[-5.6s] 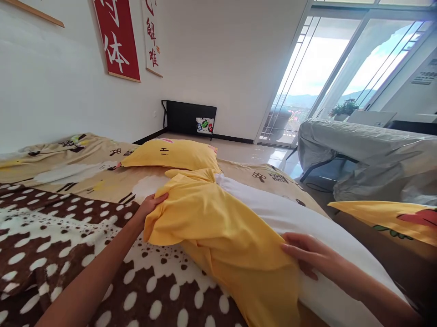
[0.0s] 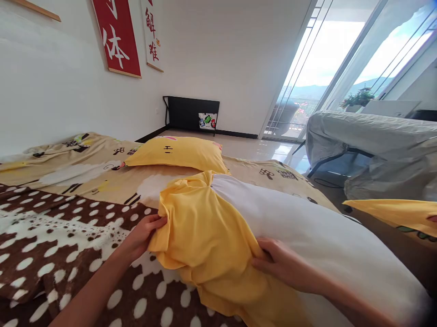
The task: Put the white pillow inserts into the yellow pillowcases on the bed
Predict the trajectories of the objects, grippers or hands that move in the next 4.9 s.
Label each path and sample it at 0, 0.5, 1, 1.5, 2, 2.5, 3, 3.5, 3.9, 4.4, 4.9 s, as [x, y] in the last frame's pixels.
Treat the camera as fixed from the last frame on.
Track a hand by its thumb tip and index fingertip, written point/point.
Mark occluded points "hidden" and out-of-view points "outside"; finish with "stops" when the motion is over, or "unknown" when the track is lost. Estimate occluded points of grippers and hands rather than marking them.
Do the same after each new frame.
yellow pillowcase: [212, 241] [228, 218] [181, 256] [178, 236] [177, 234] [165, 216] [169, 213] [193, 177] [188, 180] [190, 185] [196, 193]
white pillow insert with dark stripe: [321, 245] [338, 251] [289, 249] [302, 233] [333, 243] [350, 260] [364, 262] [360, 243] [367, 246] [377, 245] [366, 241]
right hand: [250, 256]/[263, 261] [293, 231]/[286, 230] [248, 191]/[249, 188] [268, 164]/[277, 165] [271, 205]/[273, 184] [230, 223]/[211, 183] [228, 225]/[206, 195] [239, 197]/[236, 180] [247, 209]/[235, 188] [270, 216]/[250, 207] [212, 169]/[218, 174]

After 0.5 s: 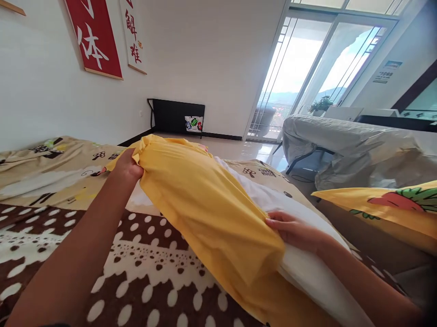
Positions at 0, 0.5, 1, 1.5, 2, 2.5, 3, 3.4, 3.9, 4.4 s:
yellow pillowcase: [212, 213] [169, 255] [164, 236] [162, 231] [149, 215] [153, 211] [176, 176] [172, 179] [174, 184] [178, 191]
white pillow insert with dark stripe: [300, 232] [266, 236] [276, 221] [293, 224] [304, 236] [314, 236] [316, 224] [320, 224] [325, 222] [318, 221]
right hand: [266, 219]/[262, 219] [231, 188]/[233, 185] [245, 161]/[254, 162] [245, 197]/[247, 179] [211, 217]/[193, 181] [210, 218]/[189, 192] [220, 193]/[218, 177] [228, 203]/[217, 185] [247, 207]/[230, 201] [194, 167]/[201, 173]

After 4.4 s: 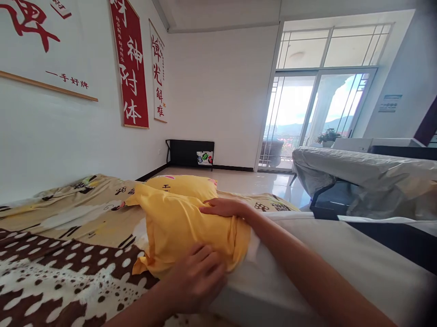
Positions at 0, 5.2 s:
yellow pillowcase: [184, 229] [125, 225]
white pillow insert with dark stripe: [321, 268] [251, 276]
right hand: [198, 207]/[206, 211] [253, 185]/[252, 192]

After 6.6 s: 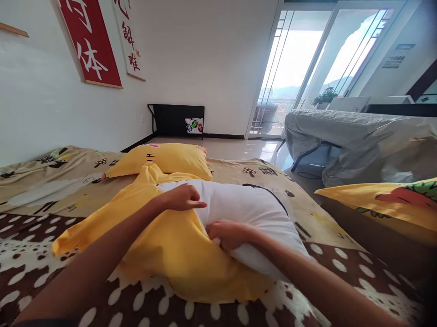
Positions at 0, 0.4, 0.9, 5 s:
yellow pillowcase: [164, 245] [142, 238] [135, 224] [260, 214]
white pillow insert with dark stripe: [242, 223] [245, 234] [229, 237] [282, 281]
left hand: [209, 208]/[193, 212] [198, 199]/[190, 208] [187, 187]/[194, 181] [236, 266]/[251, 262]
right hand: [220, 243]/[213, 245] [217, 285]/[204, 274] unknown

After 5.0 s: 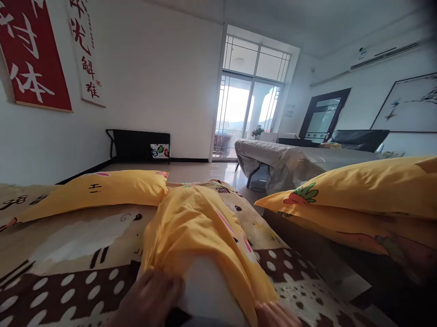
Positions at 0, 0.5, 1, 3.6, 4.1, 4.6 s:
yellow pillowcase: [195, 232] [189, 232] [185, 232] [196, 198] [176, 196] [176, 196]
white pillow insert with dark stripe: [208, 295] [208, 295] [208, 295] [208, 295] [184, 274] [190, 221]

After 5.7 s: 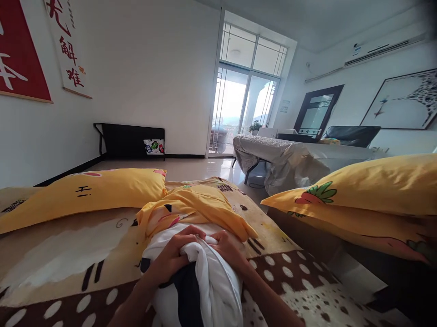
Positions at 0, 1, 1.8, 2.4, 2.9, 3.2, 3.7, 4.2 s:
yellow pillowcase: [195, 207] [195, 207] [190, 203] [187, 193] [202, 193] [201, 192] [208, 194] [206, 197]
white pillow insert with dark stripe: [195, 272] [206, 249] [210, 251] [207, 233] [221, 232] [223, 231] [237, 232] [236, 233]
left hand: [200, 258]/[198, 259] [201, 208]/[201, 214] [179, 216]/[180, 215] [186, 203]/[184, 210] [196, 216]/[198, 208] [195, 217]/[195, 210] [215, 219]/[218, 217] [189, 215]/[193, 214]

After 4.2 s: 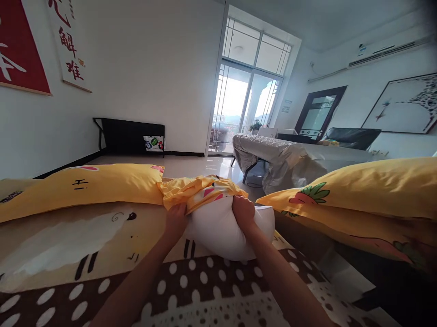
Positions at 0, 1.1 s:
white pillow insert with dark stripe: [229, 229] [231, 239]
left hand: [183, 210]/[188, 210] [199, 212]/[196, 210]
right hand: [238, 198]/[236, 201] [243, 235]/[239, 215]

